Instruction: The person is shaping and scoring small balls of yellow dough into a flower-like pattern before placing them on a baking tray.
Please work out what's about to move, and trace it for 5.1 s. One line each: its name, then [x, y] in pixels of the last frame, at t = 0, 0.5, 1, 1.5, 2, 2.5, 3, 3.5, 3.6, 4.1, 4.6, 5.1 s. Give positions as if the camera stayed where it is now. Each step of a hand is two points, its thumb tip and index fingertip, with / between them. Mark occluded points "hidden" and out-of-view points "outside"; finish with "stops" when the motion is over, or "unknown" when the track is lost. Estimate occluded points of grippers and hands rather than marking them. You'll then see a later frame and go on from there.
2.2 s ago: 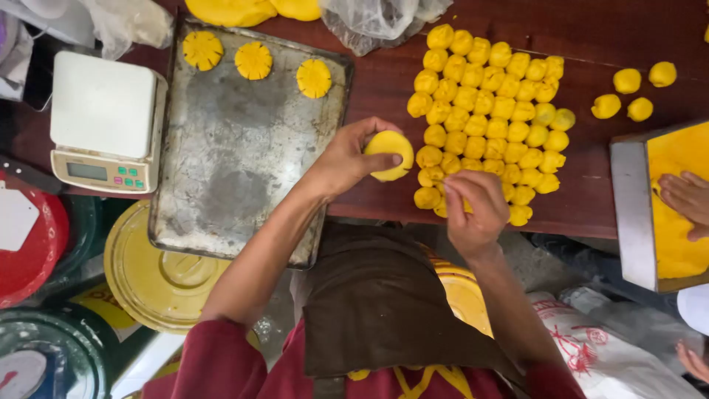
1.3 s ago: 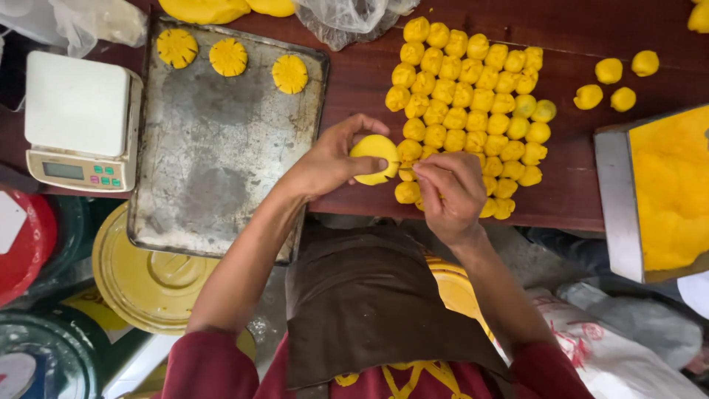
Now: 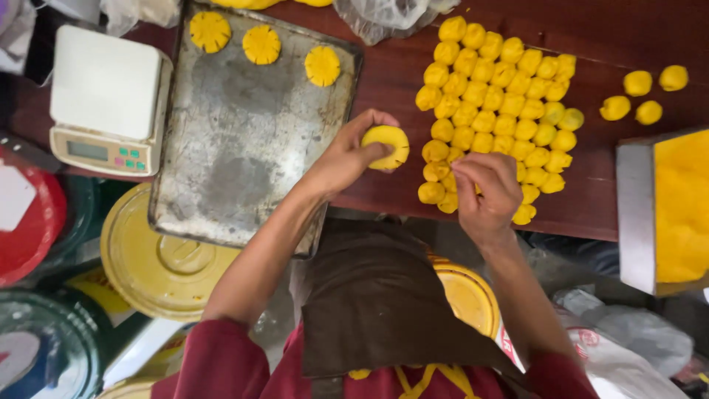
flower-scored yellow dough disc: [385, 147] [411, 161] [399, 166] [389, 153] [408, 168] [391, 161] [404, 167] [389, 167] [389, 162] [414, 175] [387, 162] [366, 160]
thin metal scoring blade: [446, 164] [429, 161] [424, 166] [440, 162] [434, 156] [416, 164] [449, 163] [440, 163] [436, 163] [438, 161] [435, 139] [443, 143]
left hand: [388, 149]/[396, 127] [421, 163]/[424, 121] [404, 164]/[419, 143] [393, 153]/[401, 136] [416, 171]/[422, 130] [399, 162]/[412, 131] [404, 165]/[411, 148] [391, 165]/[397, 143] [388, 160]/[402, 143] [418, 177]/[428, 133] [385, 161]/[388, 143] [355, 161]/[357, 136]
right hand: [458, 166]/[458, 165] [449, 167]/[449, 166] [439, 170]/[437, 171] [446, 165]/[446, 163] [456, 157]/[454, 157] [428, 165]/[422, 164] [472, 167]/[470, 167] [451, 166]/[448, 165] [447, 165]/[445, 165] [462, 161]/[460, 159] [438, 150]/[440, 138] [375, 168]/[377, 155]

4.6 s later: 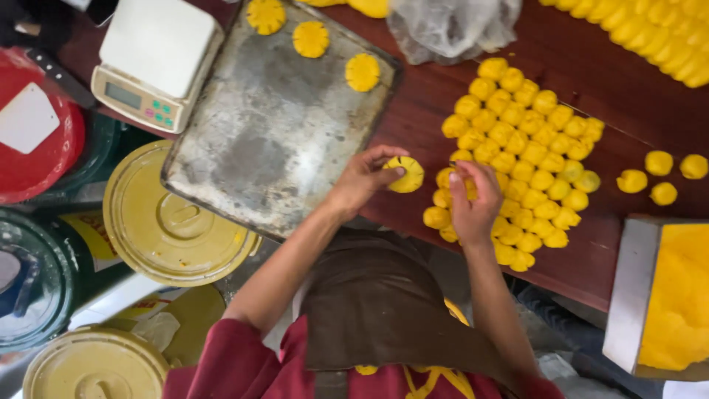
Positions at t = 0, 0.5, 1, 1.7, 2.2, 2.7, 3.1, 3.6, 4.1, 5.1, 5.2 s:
flower-scored yellow dough disc: [403, 174] [383, 171] [498, 221] [649, 294] [663, 291] [678, 288] [691, 289] [541, 200] [322, 121] [233, 44] [233, 44]
left hand: [401, 172]/[408, 156] [373, 166]/[381, 143] [498, 203]/[501, 192] [599, 217]/[599, 204] [595, 218]/[593, 205] [597, 225]/[595, 209] [623, 258]/[633, 244] [535, 197]/[528, 190] [310, 122]/[315, 122] [216, 56]/[203, 37] [215, 52]/[200, 34]
right hand: [454, 174]/[459, 164] [390, 178]/[394, 166] [512, 229]/[517, 218] [650, 310]/[674, 296] [620, 308]/[644, 281] [696, 305]/[681, 281] outside [614, 204]/[559, 173] [333, 111]/[329, 102] [253, 51]/[255, 33] [251, 52]/[254, 35]

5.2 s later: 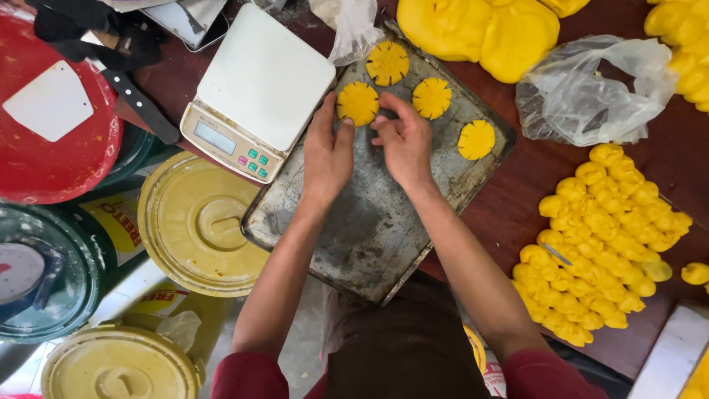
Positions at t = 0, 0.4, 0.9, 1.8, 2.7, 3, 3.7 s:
flower-scored yellow dough disc: [358, 104] [356, 103] [352, 100] [327, 100] stops
left hand: [346, 121]/[328, 94] [348, 125]/[329, 94] [392, 143]/[374, 100] [362, 68]/[358, 65] [367, 77]/[360, 68] [365, 63]/[362, 63] [381, 65]/[376, 62]
right hand: [378, 118]/[381, 97] [378, 116]/[378, 95] [451, 214]/[459, 190] [582, 324]/[586, 312] [561, 327]/[565, 314] [556, 325]/[561, 313] [548, 319]/[553, 307]

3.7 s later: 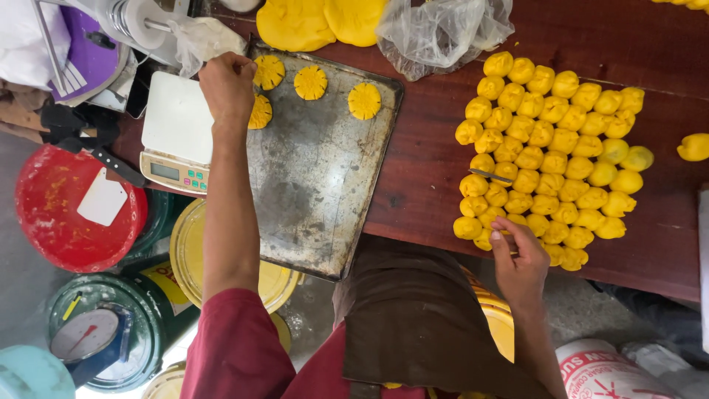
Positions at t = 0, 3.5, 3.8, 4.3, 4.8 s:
yellow dough piece: hidden hidden [432, 231] [434, 167] [445, 171]
left hand: [251, 65]/[247, 65] [535, 225]/[550, 234] [417, 234]/[430, 225] [430, 175]/[435, 158] [427, 182]/[430, 165]
right hand: [496, 233]/[497, 220] [464, 215]/[468, 206] [438, 260]/[434, 258] [436, 182]/[439, 163] [450, 185]/[457, 171]

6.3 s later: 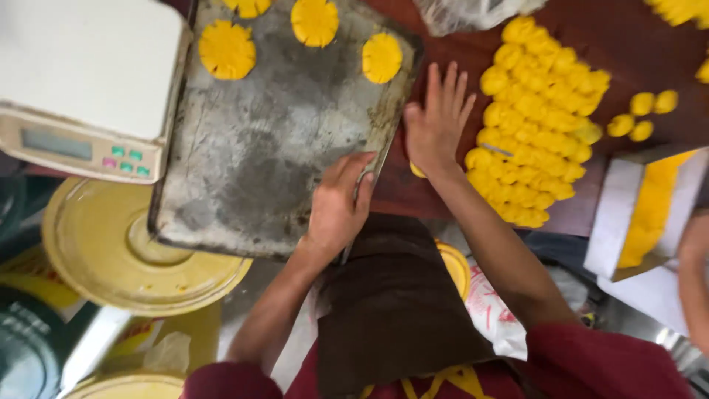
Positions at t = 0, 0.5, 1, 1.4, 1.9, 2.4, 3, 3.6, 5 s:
yellow dough piece: [421, 166] [445, 165] [466, 168] [454, 164] [476, 184] [471, 158] [531, 181] [535, 179] [510, 174]
thin metal scoring blade: [496, 151] [496, 151] [497, 153] [504, 149] [521, 163] [487, 178] [540, 189] [556, 190] [549, 182]
left hand: [367, 175]/[372, 155] [436, 159]/[436, 145] [450, 208]/[468, 184] [439, 165]/[438, 134] [462, 179]/[456, 166] [466, 161]/[464, 131] [523, 180]/[521, 150] [534, 179]/[542, 136] [502, 170]/[512, 150]
right hand: [408, 102]/[431, 66] [520, 147]/[529, 134] [512, 161]/[520, 158] [512, 169]/[515, 169] [526, 183]/[521, 172] [509, 184]/[517, 180] [560, 194]/[570, 195] [569, 191]/[580, 194] [556, 188]/[561, 186]

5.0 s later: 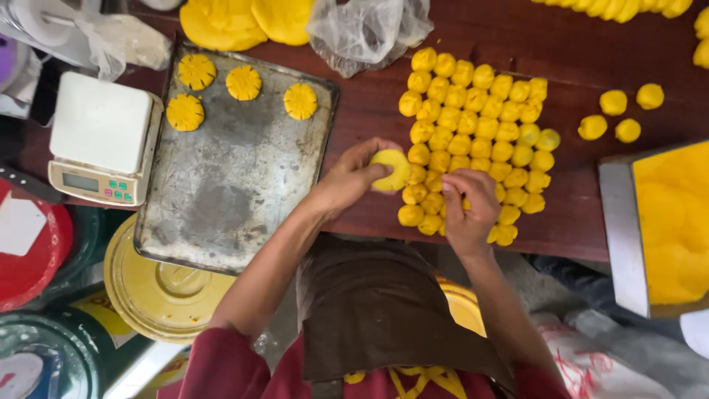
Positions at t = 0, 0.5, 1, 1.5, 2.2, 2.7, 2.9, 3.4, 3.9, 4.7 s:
yellow dough piece: [390, 171] [393, 181] [383, 175] [394, 185] [405, 179] [410, 178] [395, 180] [418, 176] [572, 207] hidden
thin metal scoring blade: [440, 177] [421, 176] [403, 176] [426, 185] [424, 182] [437, 178] [409, 180] [451, 172] [445, 176] [445, 176]
left hand: [389, 170]/[399, 152] [398, 183]/[399, 152] [391, 177]/[397, 147] [393, 183]/[400, 165] [412, 183]/[422, 154] [414, 181]/[425, 161] [400, 182]/[414, 150] [411, 174]/[421, 155] [550, 206]/[559, 178] [598, 187]/[601, 163]
right hand: [448, 181]/[448, 178] [437, 179]/[434, 177] [417, 176]/[415, 175] [445, 183]/[442, 183] [436, 179]/[434, 178] [454, 179]/[450, 179] [419, 180]/[415, 178] [457, 174]/[464, 164] [565, 210]/[564, 196] [635, 253]/[686, 235]

